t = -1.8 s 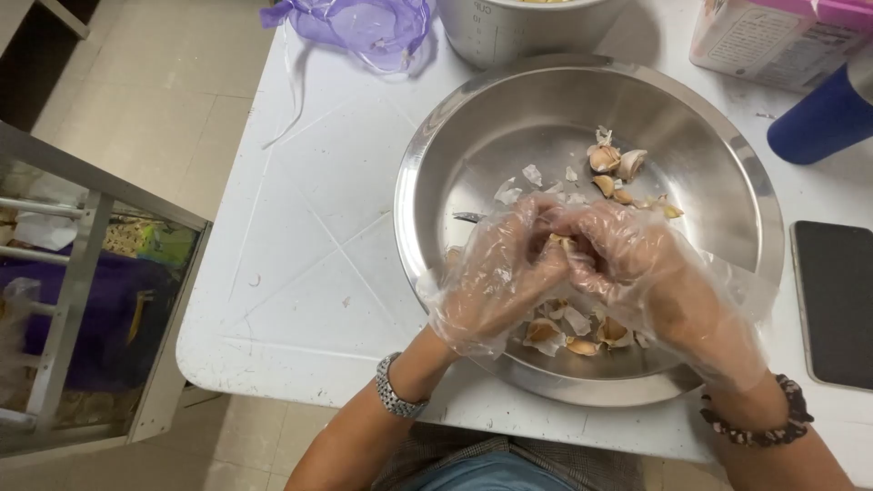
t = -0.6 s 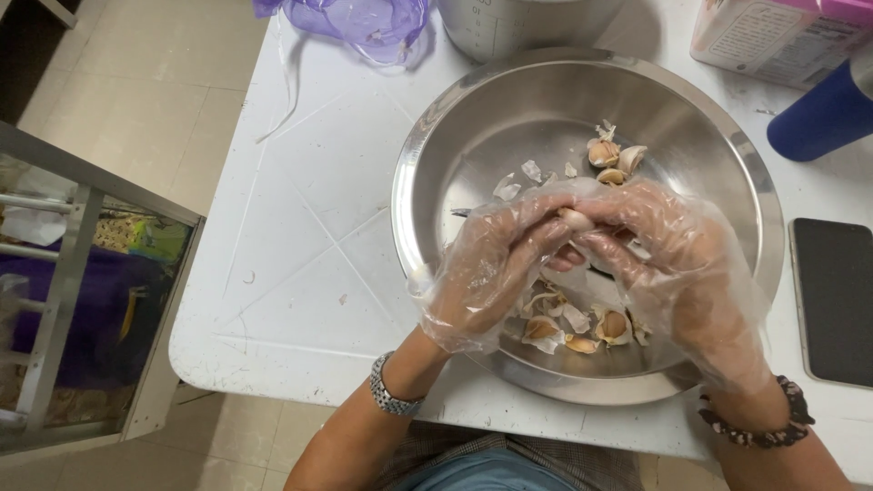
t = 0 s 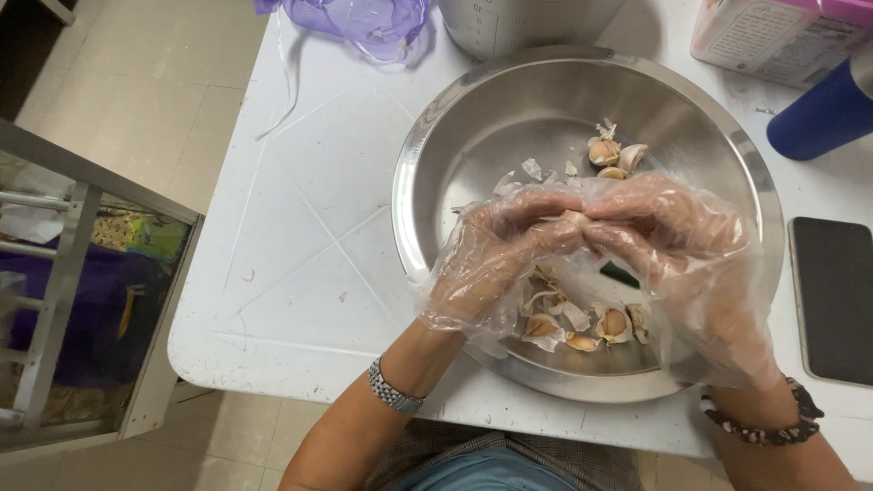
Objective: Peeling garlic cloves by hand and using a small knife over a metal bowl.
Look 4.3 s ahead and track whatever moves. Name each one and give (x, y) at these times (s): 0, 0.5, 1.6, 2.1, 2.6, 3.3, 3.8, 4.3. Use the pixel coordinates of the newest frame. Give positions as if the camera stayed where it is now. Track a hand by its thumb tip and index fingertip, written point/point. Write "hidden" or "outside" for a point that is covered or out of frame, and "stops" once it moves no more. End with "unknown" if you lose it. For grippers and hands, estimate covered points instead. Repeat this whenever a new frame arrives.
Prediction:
small pale garlic clove: (573, 217) (573, 219) (561, 214) (576, 230) (592, 249) (586, 247) (584, 224) (572, 226)
left hand: (577, 228)/(590, 208) (575, 229)/(581, 200) (564, 226)/(579, 203) (576, 238)/(587, 224) (588, 254)/(606, 245) (577, 262)/(605, 217) (564, 238)/(588, 209) (573, 233)/(595, 219)
right hand: (593, 237)/(596, 222) (591, 235)/(594, 217) (587, 247)/(583, 219) (594, 244)/(602, 227) (613, 258)/(613, 240) (630, 231)/(625, 223) (648, 204)/(656, 205) (669, 196)/(673, 196)

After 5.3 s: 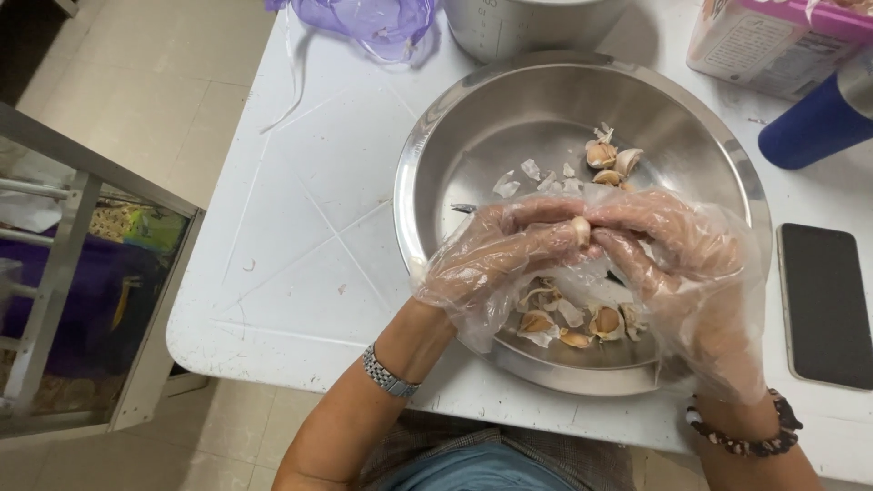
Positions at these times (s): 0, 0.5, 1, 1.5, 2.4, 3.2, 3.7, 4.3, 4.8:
left hand: (578, 236)/(594, 211) (576, 225)/(588, 201) (588, 234)/(592, 213) (582, 231)/(594, 205) (598, 248)/(610, 217) (591, 249)/(601, 228) (578, 240)/(591, 220) (570, 221)/(587, 197) (572, 230)/(585, 212)
right hand: (597, 243)/(597, 220) (599, 241)/(595, 215) (604, 244)/(603, 229) (599, 239)/(596, 216) (607, 242)/(603, 234) (621, 227)/(613, 229) (672, 184)/(671, 188) (595, 235)/(591, 209) (600, 227)/(594, 214)

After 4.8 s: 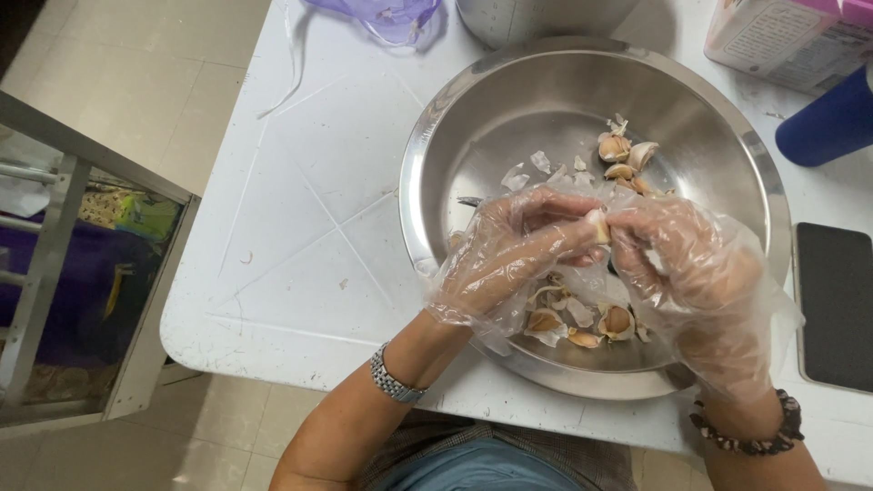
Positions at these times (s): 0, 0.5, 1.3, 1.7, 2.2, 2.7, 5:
small pale garlic clove: (597, 226) (590, 218) (602, 244) (599, 244) (598, 227) (614, 234) (580, 226)
left hand: (590, 231)/(602, 210) (592, 218)/(599, 207) (605, 249)/(606, 233) (608, 247)/(610, 234) (613, 234)/(611, 226) (606, 240)/(625, 218) (582, 242)/(604, 199)
right hand: (616, 225)/(611, 213) (607, 237)/(603, 214) (629, 230)/(625, 231) (649, 213)/(642, 203) (621, 241)/(607, 224) (631, 246)/(614, 248) (595, 268)/(590, 215)

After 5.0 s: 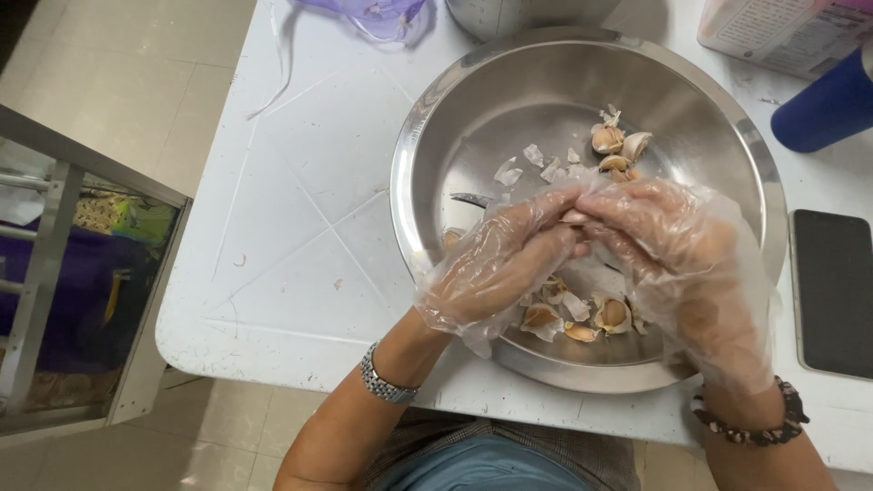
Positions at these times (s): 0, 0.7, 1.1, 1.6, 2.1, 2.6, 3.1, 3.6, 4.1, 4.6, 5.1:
small pale garlic clove: (573, 218) (583, 221) (583, 226) (585, 225) (582, 230) (597, 247) (592, 232) (590, 234) (578, 232) (585, 242) (583, 238)
left hand: (574, 235)/(596, 191) (582, 220)/(595, 211) (584, 225)/(593, 223) (589, 224)/(592, 224) (586, 226)/(588, 229) (595, 243)/(607, 230) (593, 228)/(596, 226) (594, 231)/(593, 232) (583, 231)/(578, 230) (588, 241)/(580, 243) (586, 235)/(581, 235)
right hand: (589, 261)/(583, 207) (570, 347)/(600, 224) (607, 243)/(599, 231) (611, 256)/(604, 224) (600, 248)/(591, 230) (622, 251)/(617, 238) (611, 255)/(612, 226) (598, 275)/(600, 241) (601, 241)/(588, 229) (608, 258)/(607, 240) (603, 267)/(593, 237)

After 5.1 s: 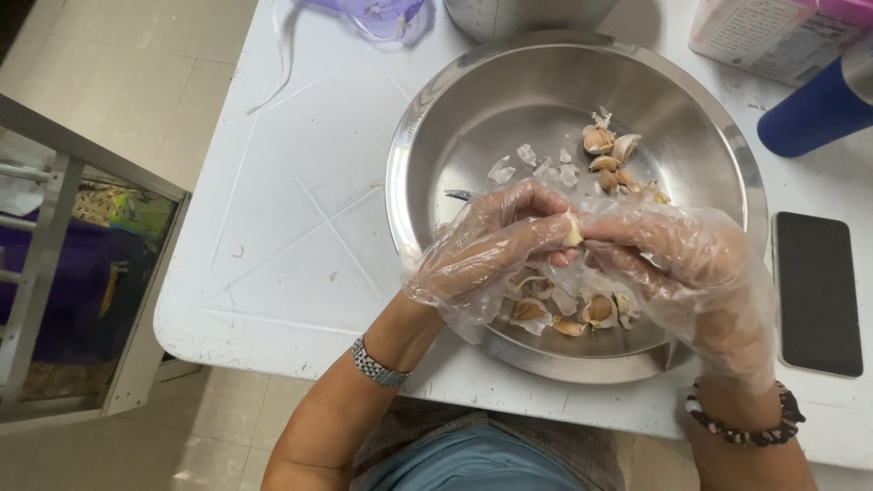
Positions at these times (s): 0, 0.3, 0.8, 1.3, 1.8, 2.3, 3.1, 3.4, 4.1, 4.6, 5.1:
left hand: (574, 227)/(569, 228) (575, 230)/(572, 228) (570, 227)/(568, 223) (571, 227)/(568, 226) (580, 237)/(581, 231) (591, 231)/(587, 227) (582, 226)/(571, 232) (575, 235)/(586, 234) (584, 240)/(595, 225) (570, 225)/(582, 211) (578, 227)/(584, 218)
right hand: (590, 259)/(580, 230) (590, 253)/(580, 235) (605, 258)/(582, 221) (583, 264)/(580, 233) (612, 233)/(607, 224) (606, 232)/(589, 204) (600, 232)/(591, 235) (596, 252)/(587, 245) (612, 234)/(600, 234) (618, 210)/(630, 201) (598, 241)/(586, 218)

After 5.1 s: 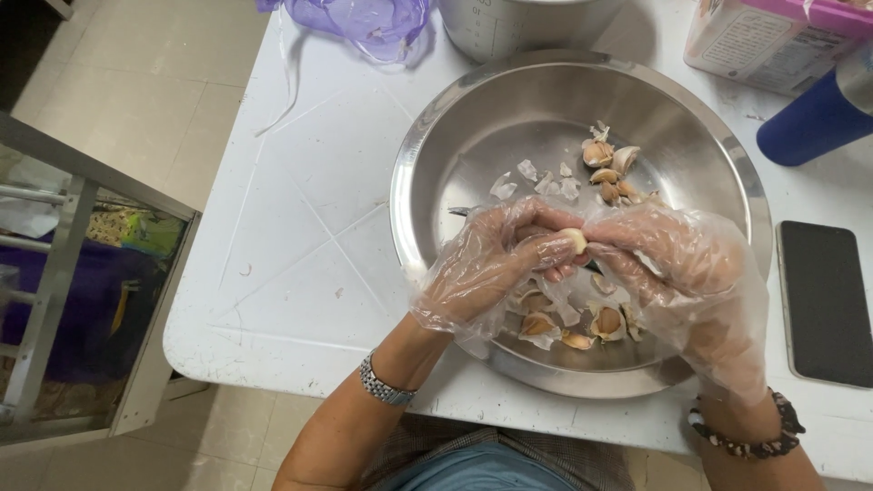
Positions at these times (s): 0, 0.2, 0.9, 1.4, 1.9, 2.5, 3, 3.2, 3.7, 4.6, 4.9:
small pale garlic clove: (573, 241) (572, 242) (578, 244) (582, 250) (577, 247) (578, 248) (573, 242) (574, 238) (576, 238) (582, 244) (590, 238)
left hand: (578, 242)/(584, 232) (579, 243)/(584, 237) (582, 248)/(584, 239) (584, 256)/(596, 231) (583, 248)/(577, 246) (589, 253)/(587, 240) (585, 242)/(578, 233) (588, 238)/(581, 225) (581, 241)/(576, 219) (576, 260)/(578, 226) (584, 250)/(597, 217)
right hand: (598, 255)/(585, 233) (603, 248)/(589, 233) (605, 255)/(595, 238) (605, 259)/(598, 237) (599, 273)/(588, 236) (603, 248)/(591, 228) (596, 248)/(589, 235) (595, 251)/(588, 232) (600, 246)/(593, 232) (597, 255)/(600, 245) (616, 236)/(616, 225)

